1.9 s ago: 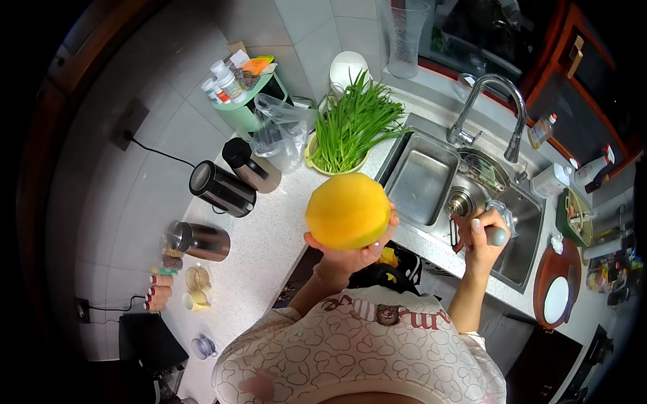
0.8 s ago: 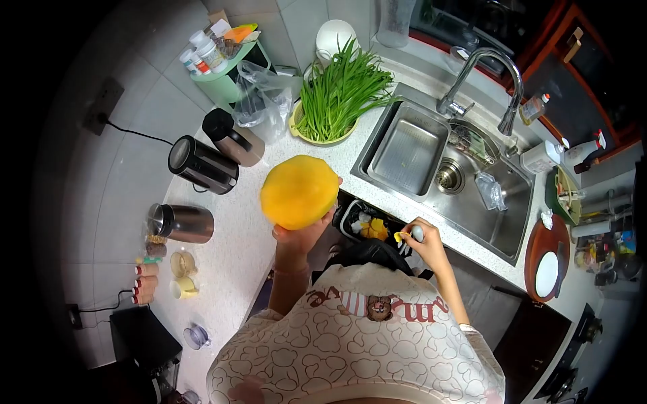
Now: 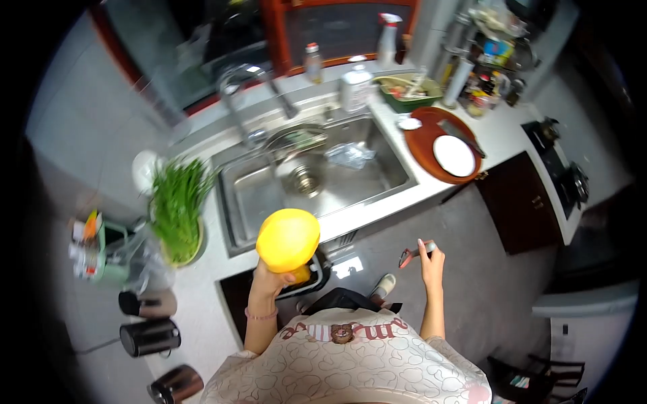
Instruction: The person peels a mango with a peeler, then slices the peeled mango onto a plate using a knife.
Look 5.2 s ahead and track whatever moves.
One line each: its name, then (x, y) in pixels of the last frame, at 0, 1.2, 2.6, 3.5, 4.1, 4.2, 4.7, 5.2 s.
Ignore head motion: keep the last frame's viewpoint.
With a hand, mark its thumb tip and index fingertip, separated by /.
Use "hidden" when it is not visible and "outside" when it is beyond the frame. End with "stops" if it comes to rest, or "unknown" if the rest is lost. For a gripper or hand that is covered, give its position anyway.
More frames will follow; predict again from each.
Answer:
peeled mango: (288, 239) (446, 124) (510, 132) (466, 154) (438, 197) (437, 193) (485, 117) (495, 114)
pink peeler with grey handle: (416, 254) (449, 122) stops
cleaver with dark handle: (460, 136) (460, 136) (487, 86) (472, 114) (463, 84) (461, 88) (508, 90) (515, 98)
left hand: (291, 277)/(287, 233) (464, 136)/(441, 124) (520, 136)/(501, 127) (489, 162)/(460, 153) (465, 197)/(433, 191) (464, 195)/(432, 187) (500, 130)/(472, 107) (507, 126)/(487, 107)
right hand: (421, 243)/(422, 249) (450, 131)/(447, 124) (510, 113)/(505, 111) (499, 123)/(498, 111) (481, 115)/(481, 113) (478, 119)/(482, 122) (524, 121)/(519, 130) (527, 122)/(527, 130)

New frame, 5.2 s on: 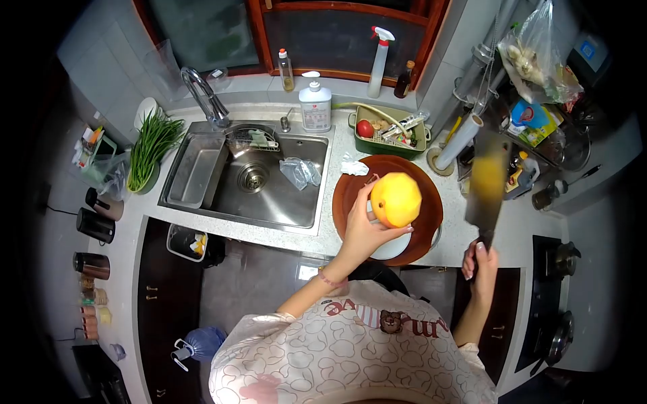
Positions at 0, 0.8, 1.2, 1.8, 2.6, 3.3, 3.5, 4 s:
peeled mango: (395, 200) (376, 229) stops
cleaver with dark handle: (487, 192) (393, 222) (388, 225) (392, 221) (389, 228) stops
left hand: (409, 229)/(385, 183) (383, 242)/(369, 225) stops
right hand: (478, 241)/(472, 255) (405, 253)/(407, 267) (399, 252)/(401, 259) stops

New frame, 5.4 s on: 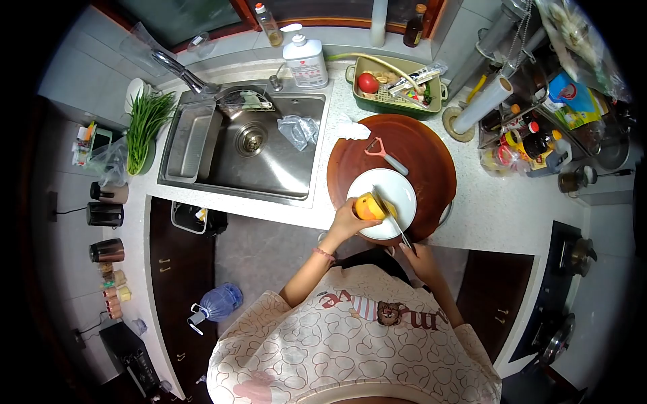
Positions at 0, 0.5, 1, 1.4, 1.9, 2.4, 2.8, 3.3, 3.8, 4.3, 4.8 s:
peeled mango: (368, 207) (353, 213) (340, 214) (339, 213) (334, 214) (335, 218) (332, 225) (315, 266) (316, 264) hidden hidden
cleaver with dark handle: (390, 214) (393, 214) (387, 215) (388, 211) (430, 204) (404, 216) (395, 211) (385, 204) (393, 205) (393, 205) (387, 203)
left hand: (378, 224)/(363, 202) (359, 234)/(347, 201) (347, 237)/(334, 199) (346, 237)/(333, 200) (341, 237)/(327, 202) (341, 242)/(329, 207) (338, 245)/(324, 217) (327, 279)/(312, 265) (329, 277)/(312, 265) unknown
right hand: (403, 246)/(408, 252) (405, 245)/(409, 258) (402, 246)/(408, 261) (404, 246)/(411, 262) (444, 250)/(444, 268) (415, 249)/(416, 263) (429, 228)/(433, 220) (418, 197)/(422, 194) stops

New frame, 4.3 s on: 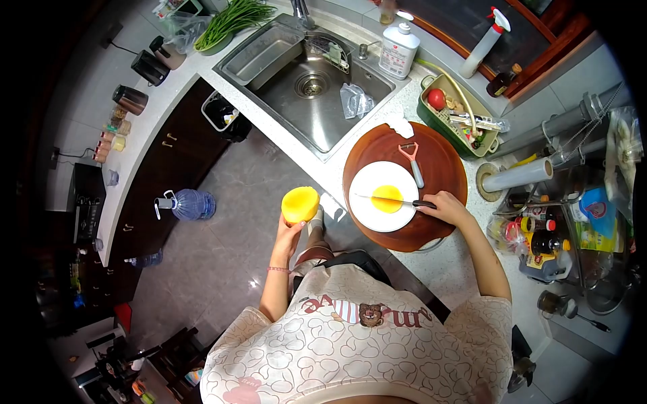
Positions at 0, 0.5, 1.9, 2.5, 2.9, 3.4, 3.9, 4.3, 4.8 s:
cleaver with dark handle: (394, 200) (391, 195) (391, 196) (396, 200) (393, 199) (392, 201) (401, 201) (403, 203) (411, 205)
right hand: (420, 209)/(425, 205) (418, 207)/(423, 204) (417, 209)/(425, 208) (423, 213)/(432, 211) (419, 211)/(428, 211) (419, 216)/(428, 211) (431, 216)/(440, 214) (431, 217)/(442, 212) (440, 221)/(453, 219)

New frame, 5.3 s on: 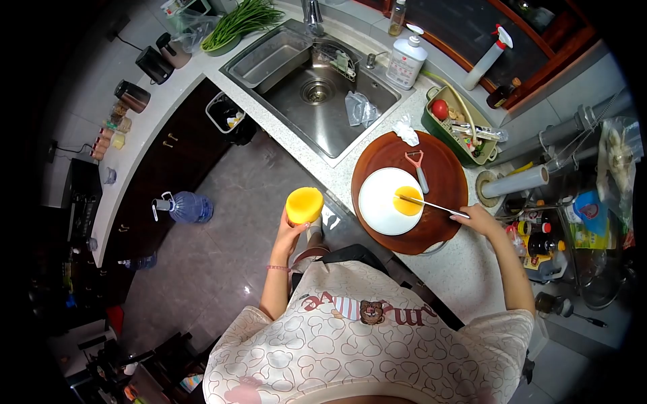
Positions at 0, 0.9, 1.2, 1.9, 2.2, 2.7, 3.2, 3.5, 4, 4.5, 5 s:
cleaver with dark handle: (428, 204) (433, 213) (432, 215) (407, 208) (410, 206) (402, 202) (404, 206) (415, 207) (414, 208) (417, 210) (401, 203)
oval mango slice: (407, 200) (404, 206) (404, 207) (387, 198) (388, 198) (386, 198) (381, 197) (387, 197) (386, 196) (375, 194) (375, 194)
right hand: (453, 219)/(464, 220) (459, 231)/(464, 231) (458, 232)/(463, 230) (435, 226)/(448, 221) (439, 220)/(447, 224) (429, 216)/(436, 216) (433, 218)/(441, 219) (439, 221)/(451, 223) (439, 223)/(450, 226) (443, 227)/(454, 231) (427, 217)/(437, 219)

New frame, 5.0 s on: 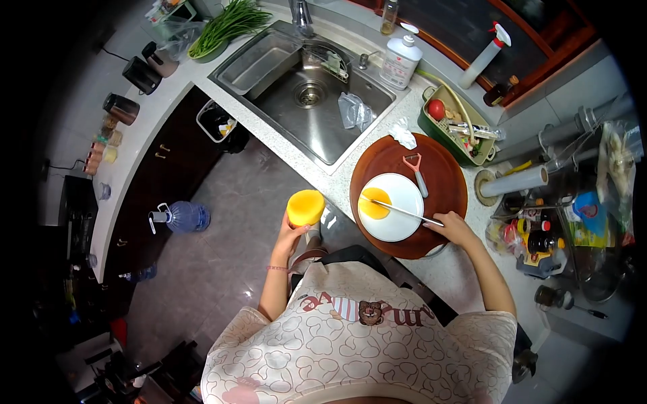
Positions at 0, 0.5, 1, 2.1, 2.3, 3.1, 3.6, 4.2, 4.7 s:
peeled mango: (305, 208) (312, 205) (310, 212) (315, 208) (311, 211) (319, 193) (312, 168) (384, 146) (388, 154)
cleaver with dark handle: (401, 211) (426, 220) (400, 209) (402, 212) (407, 215) (398, 240) (398, 223) (417, 236) (416, 229)
left hand: (309, 226)/(299, 203) (316, 225)/(305, 198) (314, 232)/(304, 205) (319, 228)/(310, 201) (315, 231)/(305, 204) (316, 213)/(315, 185) (303, 184)/(310, 159) (374, 164)/(390, 138) (376, 171)/(392, 136)
right hand: (428, 225)/(438, 225) (449, 239)/(459, 241) (426, 224)/(434, 225) (425, 232)/(434, 237) (428, 236)/(437, 241) (413, 265)/(417, 266) (394, 263)/(390, 273) stops

